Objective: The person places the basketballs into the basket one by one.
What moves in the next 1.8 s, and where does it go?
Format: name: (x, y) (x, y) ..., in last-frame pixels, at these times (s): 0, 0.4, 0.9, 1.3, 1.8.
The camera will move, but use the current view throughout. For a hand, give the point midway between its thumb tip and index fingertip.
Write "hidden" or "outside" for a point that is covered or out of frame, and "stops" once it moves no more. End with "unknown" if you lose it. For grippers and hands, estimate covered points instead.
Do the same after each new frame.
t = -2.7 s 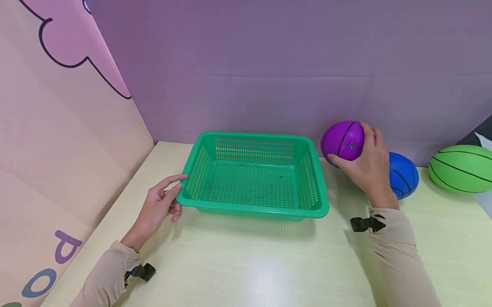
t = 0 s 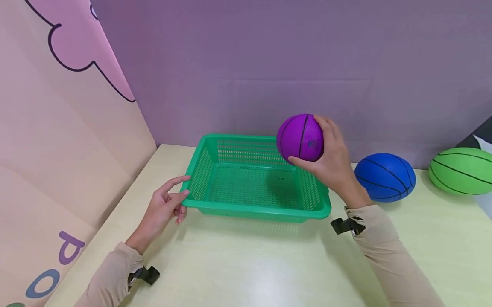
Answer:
purple basketball: (301, 140) (293, 143) (288, 155) (283, 160) (280, 165)
right hand: (309, 138) (300, 143) (294, 152) (290, 157) (285, 162)

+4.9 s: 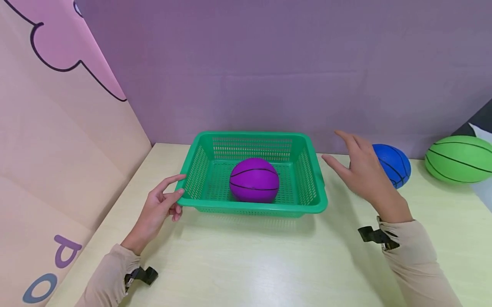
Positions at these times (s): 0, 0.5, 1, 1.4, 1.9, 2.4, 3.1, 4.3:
right hand: (336, 144) (355, 141) (365, 148) (367, 153) (371, 157) stops

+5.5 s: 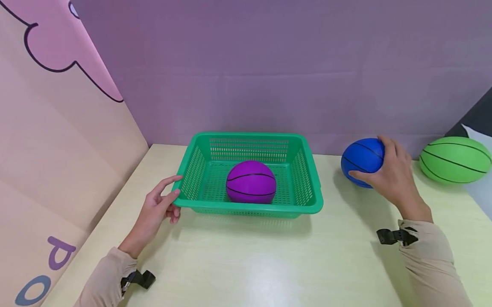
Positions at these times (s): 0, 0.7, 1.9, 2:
blue basketball: (368, 163) (349, 157) (324, 139) (320, 138)
right hand: (371, 153) (354, 149) (330, 134) (326, 133)

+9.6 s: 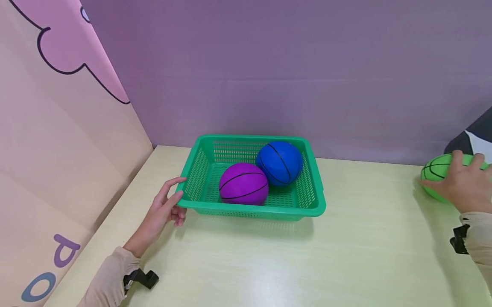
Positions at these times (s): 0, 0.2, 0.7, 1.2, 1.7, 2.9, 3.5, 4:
green basketball: (455, 177) (454, 177) (439, 170) (425, 163) (416, 157) (393, 145) (381, 141) (360, 136)
right hand: (441, 168) (440, 170) (427, 166) (415, 159) (408, 156) (392, 144) (381, 142) (362, 137)

